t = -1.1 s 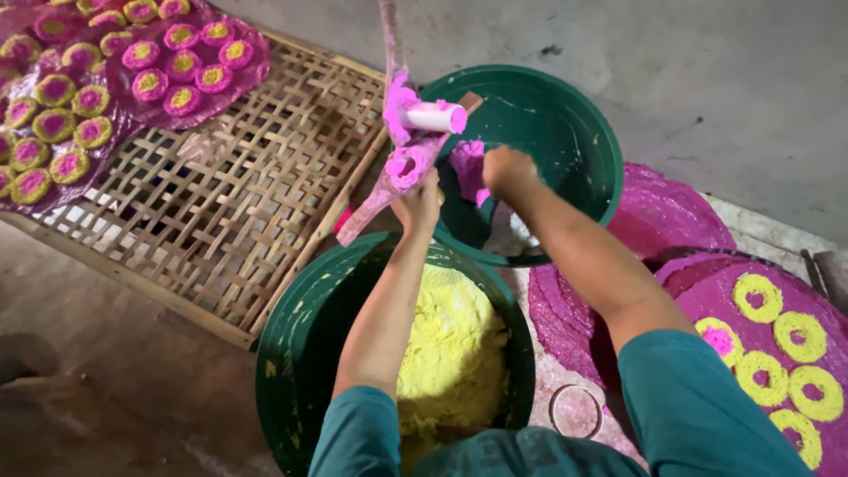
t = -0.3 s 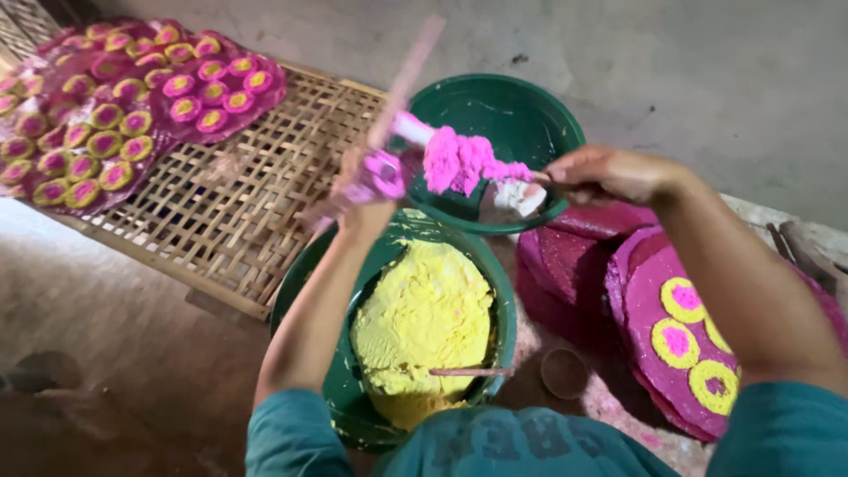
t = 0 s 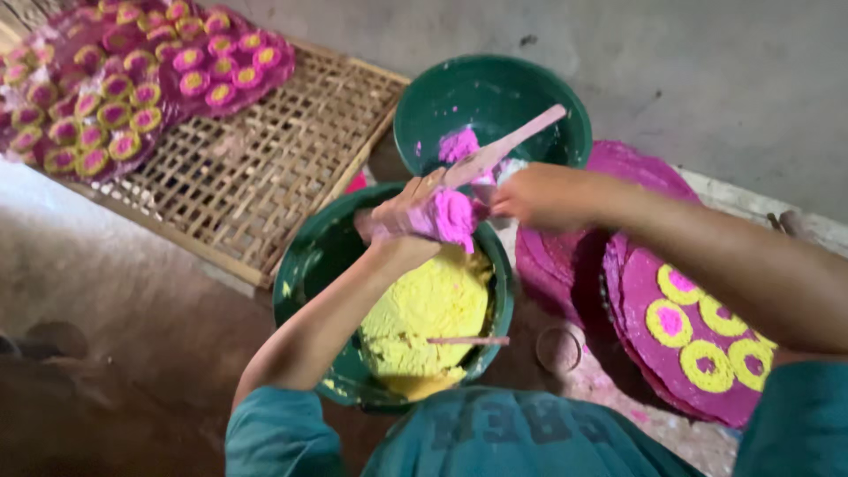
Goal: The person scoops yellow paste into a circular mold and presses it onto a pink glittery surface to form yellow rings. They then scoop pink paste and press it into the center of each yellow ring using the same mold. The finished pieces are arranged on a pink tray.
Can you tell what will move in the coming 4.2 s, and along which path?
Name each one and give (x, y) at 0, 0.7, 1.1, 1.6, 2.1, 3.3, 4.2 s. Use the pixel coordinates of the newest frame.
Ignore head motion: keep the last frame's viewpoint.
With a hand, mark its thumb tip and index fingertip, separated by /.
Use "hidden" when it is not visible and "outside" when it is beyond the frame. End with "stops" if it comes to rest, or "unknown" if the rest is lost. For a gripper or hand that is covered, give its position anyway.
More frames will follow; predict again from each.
wooden lever dough press: (444, 209) (396, 235) (378, 238) (355, 216) (346, 222) (405, 267) (351, 250)
wooden spatula for pink paste: (493, 199) (517, 228) (515, 235) (456, 281) (474, 250) (513, 261) (454, 229)
scoop of pink paste: (454, 216) (401, 238) (386, 240) (364, 229) (365, 215) (410, 267) (355, 250)
left hand: (454, 231)/(446, 184) (417, 252)/(412, 226) (405, 249)/(404, 227) (376, 228)/(346, 193) (370, 218)/(334, 181) (418, 287)/(413, 247) (363, 232)/(339, 205)
right hand: (493, 221)/(498, 221) (537, 238)/(504, 222) (536, 251)/(521, 244) (472, 288)/(444, 262) (482, 265)/(464, 240) (460, 291)/(451, 275) (473, 260)/(448, 221)

